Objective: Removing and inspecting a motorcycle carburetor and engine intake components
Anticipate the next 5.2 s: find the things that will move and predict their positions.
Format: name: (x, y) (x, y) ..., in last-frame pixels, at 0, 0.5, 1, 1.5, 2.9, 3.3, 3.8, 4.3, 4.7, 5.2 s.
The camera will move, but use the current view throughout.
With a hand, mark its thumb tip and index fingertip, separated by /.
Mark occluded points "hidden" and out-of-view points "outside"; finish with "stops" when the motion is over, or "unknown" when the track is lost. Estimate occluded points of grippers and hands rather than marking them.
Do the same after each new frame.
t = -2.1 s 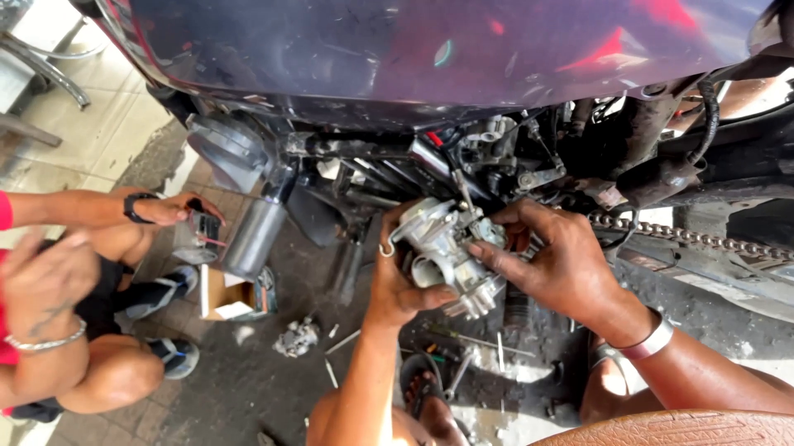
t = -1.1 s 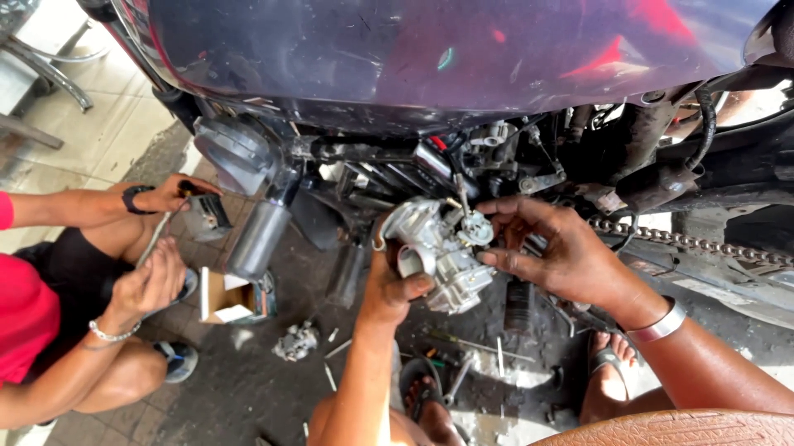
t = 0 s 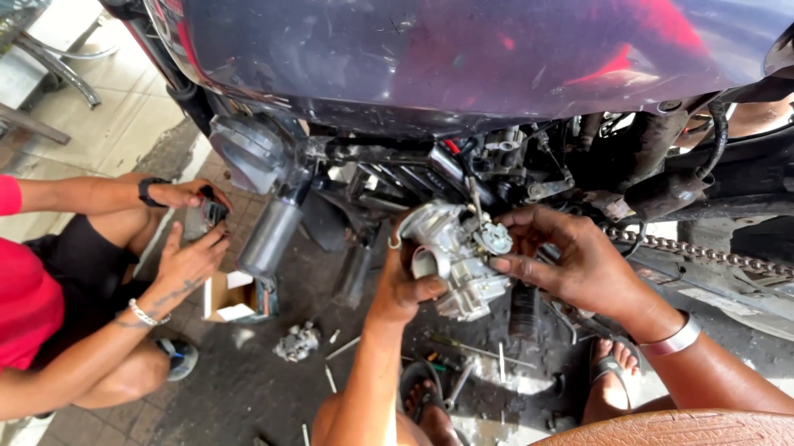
silver carburetor: (454, 258) (458, 257) (427, 265) (437, 280) (448, 279) (452, 282) (448, 281) (455, 282) (458, 275) (447, 265)
throttle cable with metal end: (474, 195) (478, 195) (494, 195) (485, 194) (495, 201) (495, 201) (495, 201) (489, 194) (496, 197) (492, 200)
left hand: (445, 288)/(425, 210) (459, 278)/(436, 210) (409, 298)/(396, 222) (419, 333)/(413, 212) (428, 333)/(413, 220) (441, 339)/(414, 225) (439, 338)/(413, 222) (445, 339)/(430, 218) (455, 293)/(433, 227) (438, 263)/(416, 235)
right hand: (499, 268)/(501, 229) (480, 231)/(484, 225) (504, 212)/(506, 222) (490, 233)/(491, 222) (493, 295)/(486, 238) (489, 300)/(507, 252) (487, 309)/(489, 236) (497, 222)/(495, 204) (514, 232)/(509, 228) (508, 243)/(506, 241)

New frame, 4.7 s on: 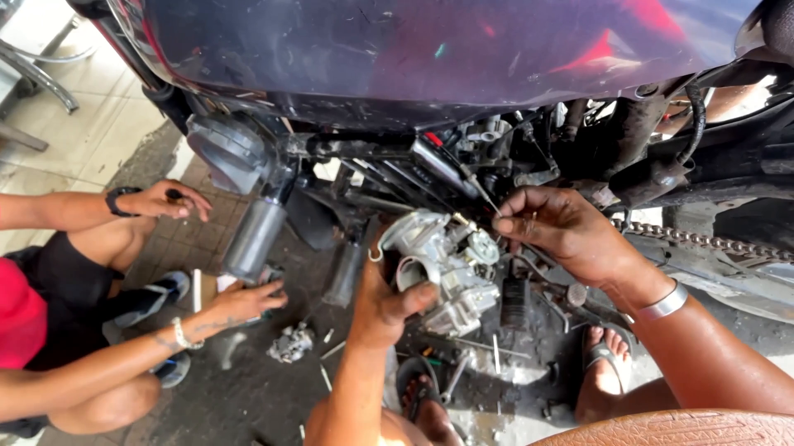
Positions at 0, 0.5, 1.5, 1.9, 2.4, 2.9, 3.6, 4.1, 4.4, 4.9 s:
silver carburetor: (444, 271) (434, 261) (446, 263) (443, 255) (432, 257) (438, 257) (435, 263) (433, 264) (440, 264) (434, 258)
throttle cable with metal end: (480, 191) (475, 195) (466, 198) (466, 191) (458, 191) (457, 187) (457, 187) (457, 187) (457, 187) (456, 180)
left hand: (441, 290)/(418, 224) (425, 259)/(403, 232) (449, 244)/(438, 260) (451, 257)/(436, 227) (409, 257)/(415, 243) (401, 256)/(421, 242) (392, 270)/(424, 245) (379, 284)/(417, 259) (394, 281)/(419, 251) (416, 271)/(429, 220)
right hand: (499, 226)/(495, 222) (494, 237)/(491, 235) (481, 246)/(483, 235) (490, 219)/(482, 226) (483, 225)/(475, 226) (491, 285)/(476, 240) (489, 292)/(465, 228) (491, 296)/(465, 239) (494, 289)/(473, 238) (463, 199)/(457, 203)

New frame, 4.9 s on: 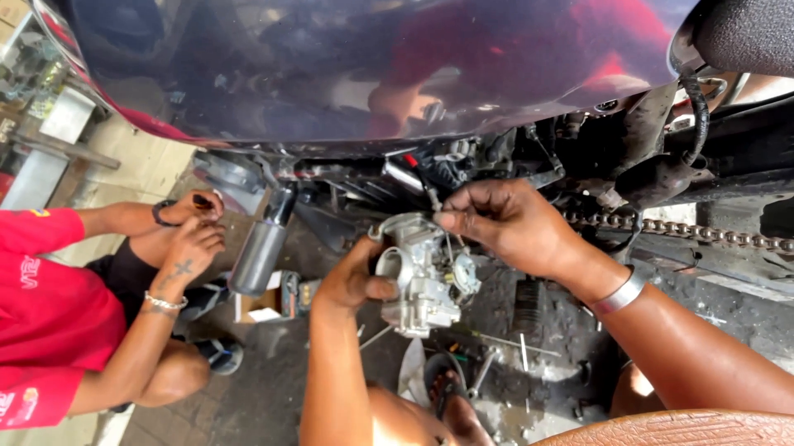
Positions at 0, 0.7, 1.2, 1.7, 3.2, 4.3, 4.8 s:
silver carburetor: (424, 274) (421, 274) (431, 271) (458, 285) (513, 261) (510, 227) (524, 222)
throttle cable with metal end: (434, 199) (429, 198) (436, 195) (439, 209) (473, 214) (464, 224) (475, 218)
left hand: (405, 289)/(420, 235) (406, 291)/(417, 222) (400, 280)/(417, 253) (414, 269)/(459, 259) (458, 215)/(469, 199) (476, 232)/(473, 219) (464, 225)/(465, 224)
right hand: (443, 218)/(441, 220) (435, 207)/(442, 217) (445, 201)/(451, 221) (476, 353)/(467, 233) (502, 318)/(510, 207) (500, 269)/(521, 172) (496, 266)/(555, 175)

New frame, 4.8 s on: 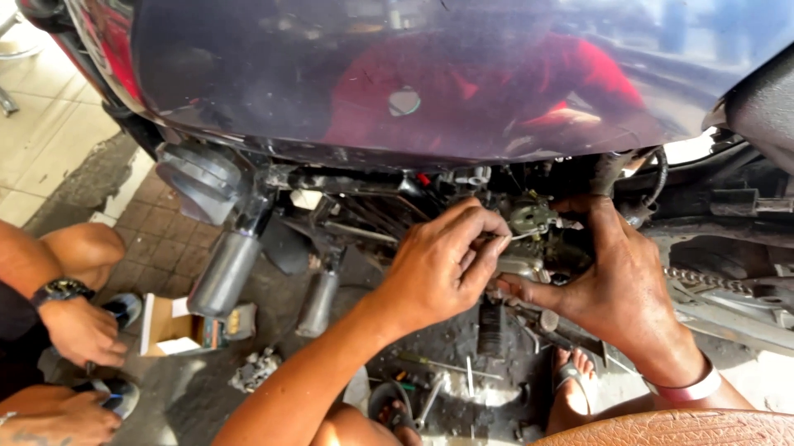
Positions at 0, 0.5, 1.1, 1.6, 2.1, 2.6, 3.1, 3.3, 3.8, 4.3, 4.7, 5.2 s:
silver carburetor: (533, 245) (531, 241) (534, 238) (536, 239) (541, 235) (548, 237) (551, 234) (547, 235) (552, 235) (555, 234) (557, 234) (551, 242)
left hand: (502, 243)/(500, 242) (506, 243)/(504, 243) (514, 239)/(513, 239) (512, 243)/(504, 237) (518, 231)/(521, 232) (525, 239)/(521, 240) (533, 241)/(532, 243) (532, 241)/(534, 243) (527, 235)/(534, 239) (527, 231)/(531, 234) (531, 228)/(532, 225) (527, 242)/(527, 238)
right hand: (505, 286)/(562, 204) (495, 267)/(553, 213) (493, 262)/(553, 212) (504, 254)/(565, 214) (518, 240)/(563, 213) (525, 245)/(572, 215) (530, 237)/(571, 217) (534, 236)/(566, 215) (533, 230)/(566, 212) (537, 224)/(570, 214) (532, 238)/(573, 205) (540, 243)/(563, 224)

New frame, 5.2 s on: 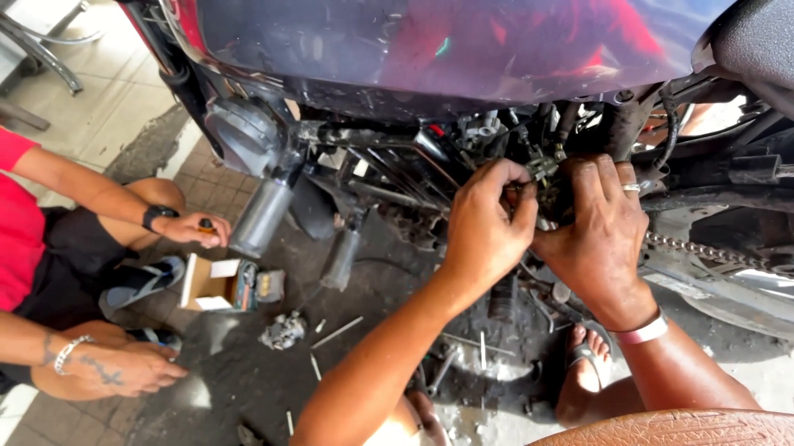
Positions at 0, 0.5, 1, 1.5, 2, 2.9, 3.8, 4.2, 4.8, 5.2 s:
silver carburetor: (551, 195) (549, 196) (549, 199) (552, 196) (559, 198) (558, 200) (530, 281) (555, 265) (553, 245) (542, 241)
throttle cable with metal end: hidden hidden hidden hidden hidden hidden (512, 223) (517, 219) (520, 205) (506, 201)
left hand: (527, 192)/(527, 188) (521, 193)/(516, 190) (516, 200)/(515, 199) (522, 193)/(524, 194) (529, 199)/(527, 193) (529, 195)/(533, 189) (511, 208)/(516, 205) (515, 210)/(518, 211) (515, 196)/(525, 197) (499, 193)/(509, 191)
right hand: (541, 196)/(563, 177) (535, 196)/(560, 180) (530, 204)/(562, 182) (531, 201)/(566, 182) (544, 201)/(569, 180) (539, 205)/(572, 183) (532, 242)/(514, 220) (536, 197)/(525, 197) (522, 164)/(514, 159) (512, 156)/(500, 156)

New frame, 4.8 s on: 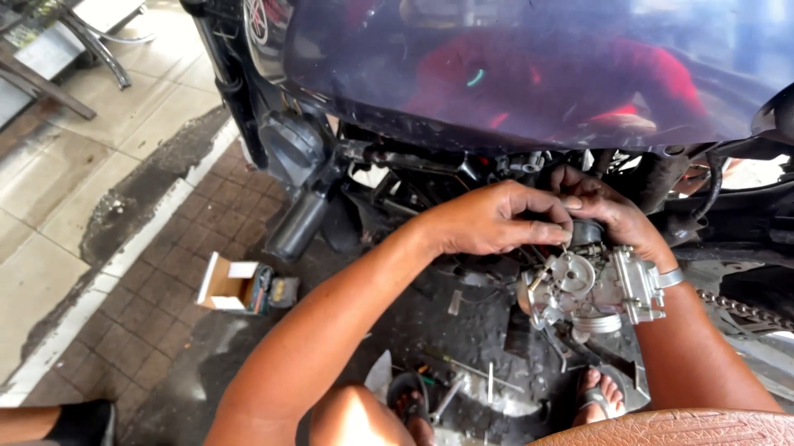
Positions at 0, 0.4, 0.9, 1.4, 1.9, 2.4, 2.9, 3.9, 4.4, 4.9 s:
silver carburetor: (591, 287) (578, 281) (591, 285) (604, 281) (606, 288) (594, 275) (605, 266) (582, 255) (573, 249) (576, 249)
throttle cable with metal end: (566, 245) (556, 241) (557, 239) (558, 238) (559, 237) (566, 234) (550, 218) (523, 220) (530, 204) (528, 200)
left hand: (563, 237)/(572, 238) (550, 232)/(559, 231) (485, 227)/(491, 217) (527, 225)/(554, 206) (554, 257)/(565, 235) (567, 242)/(565, 231) (520, 226)/(537, 210) (510, 224)/(531, 204) (522, 200)/(531, 191) (523, 202)/(525, 191)
right hand: (566, 204)/(556, 198) (554, 194)/(541, 193) (588, 213)/(579, 217) (615, 225)/(582, 221) (617, 225)/(597, 230) (621, 221)/(607, 220) (618, 207)/(595, 202) (613, 204)/(601, 205) (634, 201)/(624, 209) (648, 202)/(635, 203)

